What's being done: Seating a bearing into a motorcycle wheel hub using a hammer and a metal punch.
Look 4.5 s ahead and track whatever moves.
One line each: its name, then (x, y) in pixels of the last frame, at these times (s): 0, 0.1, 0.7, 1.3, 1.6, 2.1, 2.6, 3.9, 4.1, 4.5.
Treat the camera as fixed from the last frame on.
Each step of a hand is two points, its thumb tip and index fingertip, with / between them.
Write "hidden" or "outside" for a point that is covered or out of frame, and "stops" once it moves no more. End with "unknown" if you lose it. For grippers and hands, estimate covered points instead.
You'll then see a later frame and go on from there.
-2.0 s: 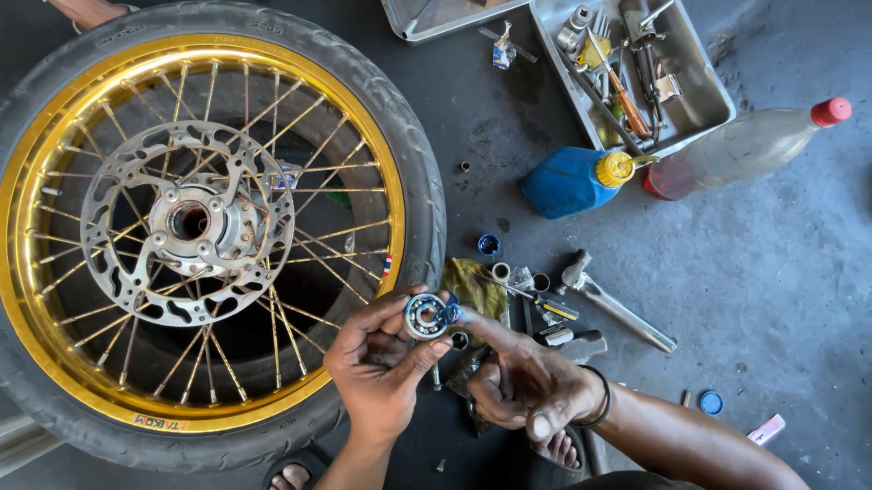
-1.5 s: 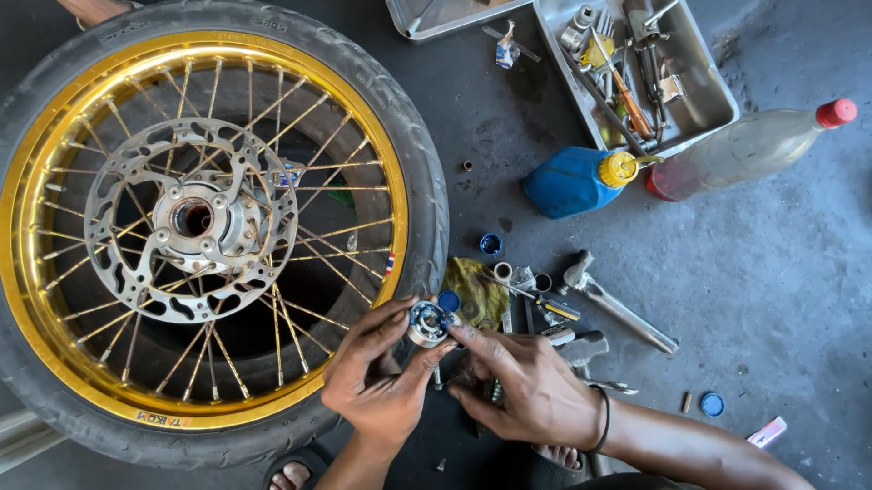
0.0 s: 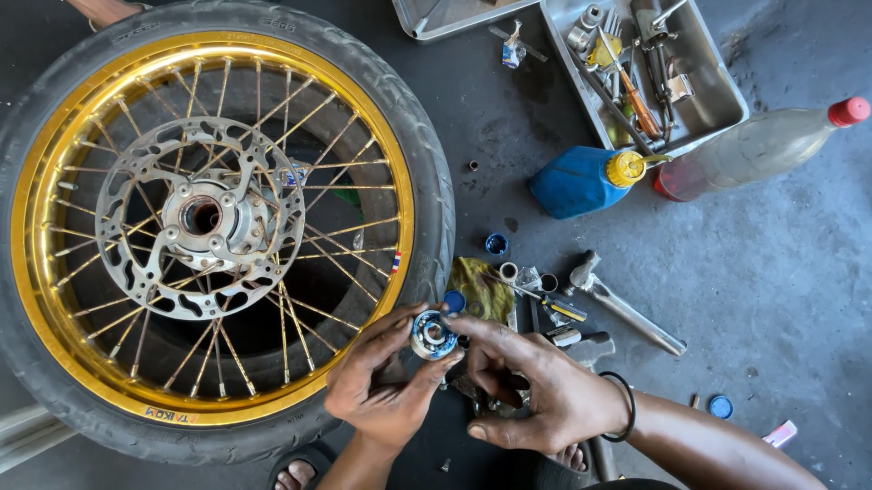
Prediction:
left hand: (454, 359)/(409, 328) (453, 359)/(409, 328) (445, 348)/(425, 339) (439, 345)/(401, 336) (444, 346)/(413, 336) (439, 347)/(422, 344) (452, 356)/(431, 329) (453, 353)/(426, 312) (452, 350)/(424, 311) (447, 344)/(428, 333)
right hand: (479, 429)/(443, 319) (479, 429)/(440, 322) (497, 459)/(445, 333) (506, 458)/(452, 341) (491, 459)/(445, 322) (480, 470)/(444, 313) (482, 445)/(445, 313) (503, 433)/(459, 326) (509, 440)/(464, 341) (499, 474)/(449, 317)

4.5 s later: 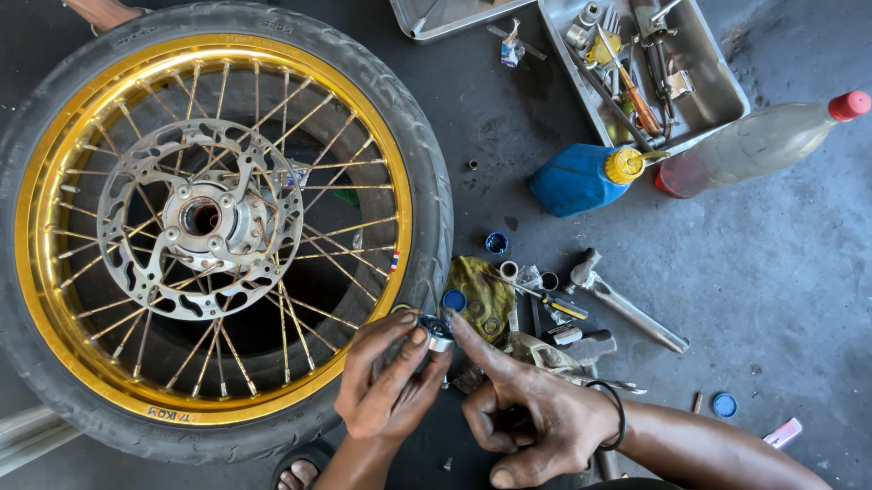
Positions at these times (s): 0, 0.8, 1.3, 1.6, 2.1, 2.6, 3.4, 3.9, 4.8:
steel ball bearing: (436, 333) (412, 341) (428, 337) (436, 342) (438, 333) (402, 326) (326, 292) (329, 294) (347, 298)
left hand: (445, 344)/(425, 333) (428, 343)/(405, 350) (442, 354)/(418, 346) (446, 352)/(420, 339) (445, 350)/(429, 336) (413, 336)/(388, 337) (315, 316)/(302, 282) (312, 311)/(330, 279) (344, 324)/(340, 279)
right hand: (496, 472)/(446, 317) (485, 461)/(440, 339) (486, 439)/(451, 360) (491, 452)/(444, 331) (493, 443)/(446, 346) (483, 417)/(449, 352) (495, 259)/(488, 237) (495, 251)/(493, 236) (502, 252)/(510, 221)

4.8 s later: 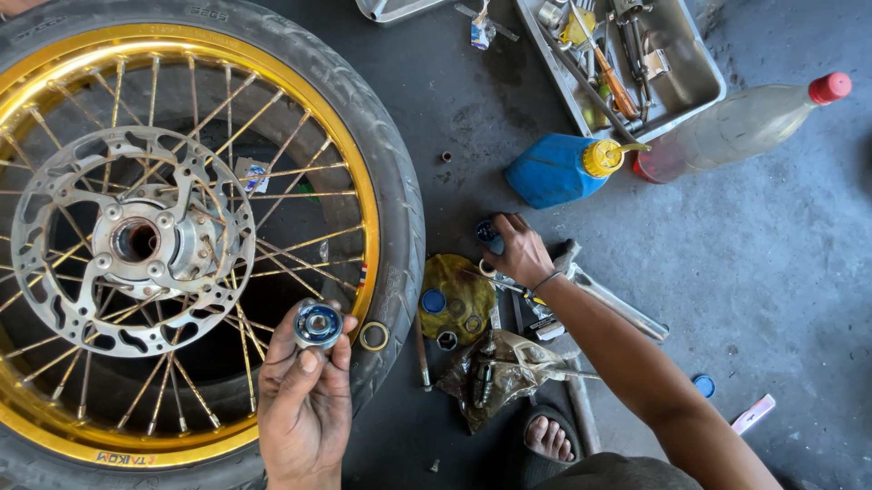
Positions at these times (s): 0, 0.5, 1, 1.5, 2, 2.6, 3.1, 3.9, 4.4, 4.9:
steel ball bearing: (317, 325) (375, 317) (401, 361) (404, 371) (406, 366) (404, 373) (406, 382) (403, 379) (403, 381) (385, 375)
left hand: (315, 356)/(309, 303) (394, 354)/(355, 300) (424, 385)/(369, 367) (418, 381)/(390, 393) (419, 376)/(398, 385) (421, 386)/(389, 396) (426, 393)/(381, 401) (419, 391)/(394, 400) (420, 388)/(390, 405) (395, 370)/(377, 399)
right hand: (487, 251)/(494, 219) (557, 313)/(523, 246) outside/(426, 355) (455, 465)/(426, 371) (468, 428)/(442, 387) outside/(433, 381) outside/(431, 361) outside/(419, 399) outside/(422, 376) outside/(427, 370)

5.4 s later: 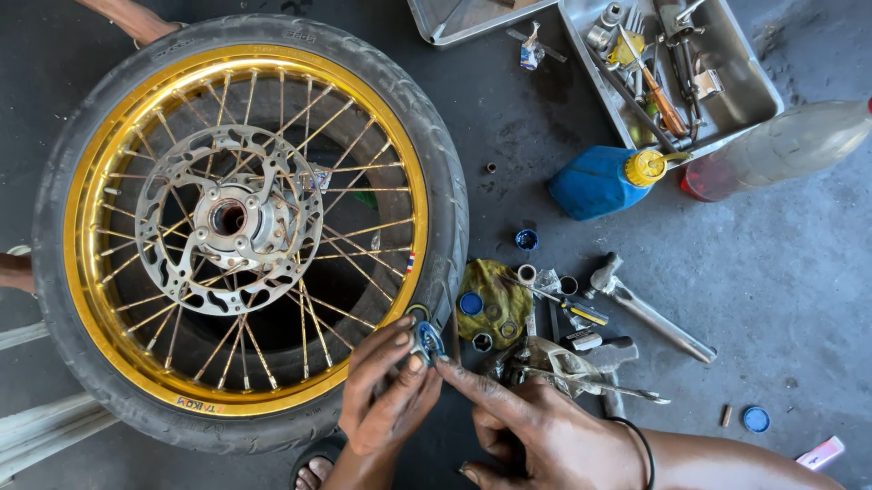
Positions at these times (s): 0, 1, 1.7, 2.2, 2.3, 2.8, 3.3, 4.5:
steel ball bearing: (428, 342) (422, 358) (425, 362) (421, 348) (425, 346) (421, 331) (423, 329) (425, 354)
left hand: (436, 350)/(423, 358) (431, 389)/(405, 335) (428, 396)/(419, 338) (420, 384)/(414, 328) (426, 382)/(413, 326) (433, 366)/(400, 316) (434, 360)/(402, 317) (434, 388)/(409, 339)
right hand: (473, 465)/(441, 367) (498, 392)/(436, 370) (490, 404)/(428, 344) (510, 413)/(458, 334) (511, 440)/(457, 325) (486, 396)/(452, 334) (502, 378)/(470, 327) (514, 377)/(485, 322)

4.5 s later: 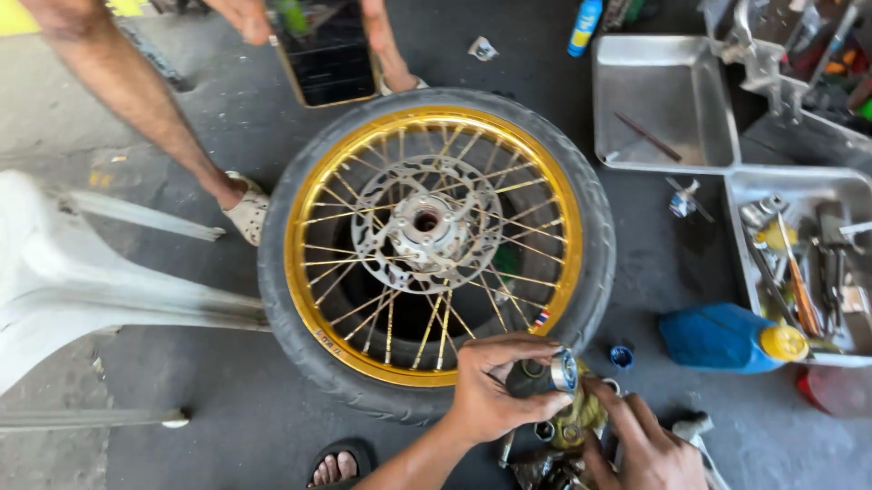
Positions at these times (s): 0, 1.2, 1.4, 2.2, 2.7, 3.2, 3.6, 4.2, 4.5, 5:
steel ball bearing: (564, 370) (560, 337) (574, 345) (623, 393) (616, 390) (616, 384) (628, 389) (631, 389) (626, 387) (625, 385)
left hand: (560, 402)/(557, 353) (537, 349)/(527, 317) (547, 357)/(536, 328) (572, 392)/(577, 375) (553, 395)/(563, 371) (568, 392)/(570, 371) (574, 382)/(576, 374) (580, 384)/(583, 375) (573, 383)/(581, 372) (571, 383)/(576, 372)
right hand: (598, 446)/(594, 382) (571, 371)/(631, 273) (583, 384)/(644, 285) (671, 407)/(711, 333) (666, 409)/(708, 335) (668, 406)/(708, 323) (704, 383)/(715, 325) (699, 388)/(713, 324) (694, 385)/(709, 322) (696, 377)/(709, 317)

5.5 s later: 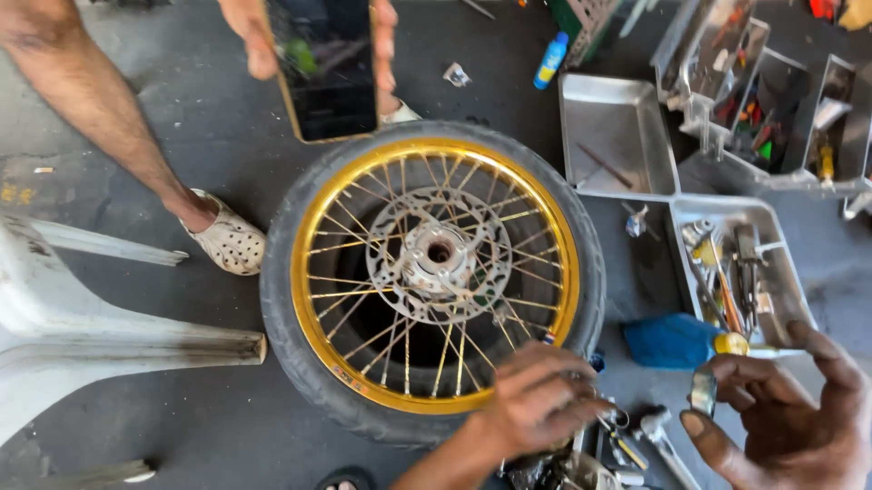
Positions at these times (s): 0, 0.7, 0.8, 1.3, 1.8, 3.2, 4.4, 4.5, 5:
steel ball bearing: (703, 395) (632, 339) (631, 342) (631, 369) (580, 348) (555, 348) (567, 355) (567, 353) (578, 349)
thin bearing seal ring: hidden (532, 365) (532, 365) (532, 365) (549, 356) (554, 348) (566, 358) (567, 355) (577, 351)
left hand: (613, 406)/(584, 397) (502, 333)/(507, 302) (525, 364)/(531, 339) (533, 379)/(532, 346) (549, 372)/(559, 340) (540, 352)/(542, 340) (558, 357)/(566, 353) (559, 355)/(567, 349) (570, 351)/(577, 346)
right hand: (703, 436)/(798, 333) (625, 362)/(679, 299) (627, 364)/(673, 302) (630, 392)/(663, 328) (580, 373)/(602, 302) (576, 359)/(590, 297) (574, 360)/(581, 305) (574, 359)/(583, 301) (576, 354)/(588, 297)

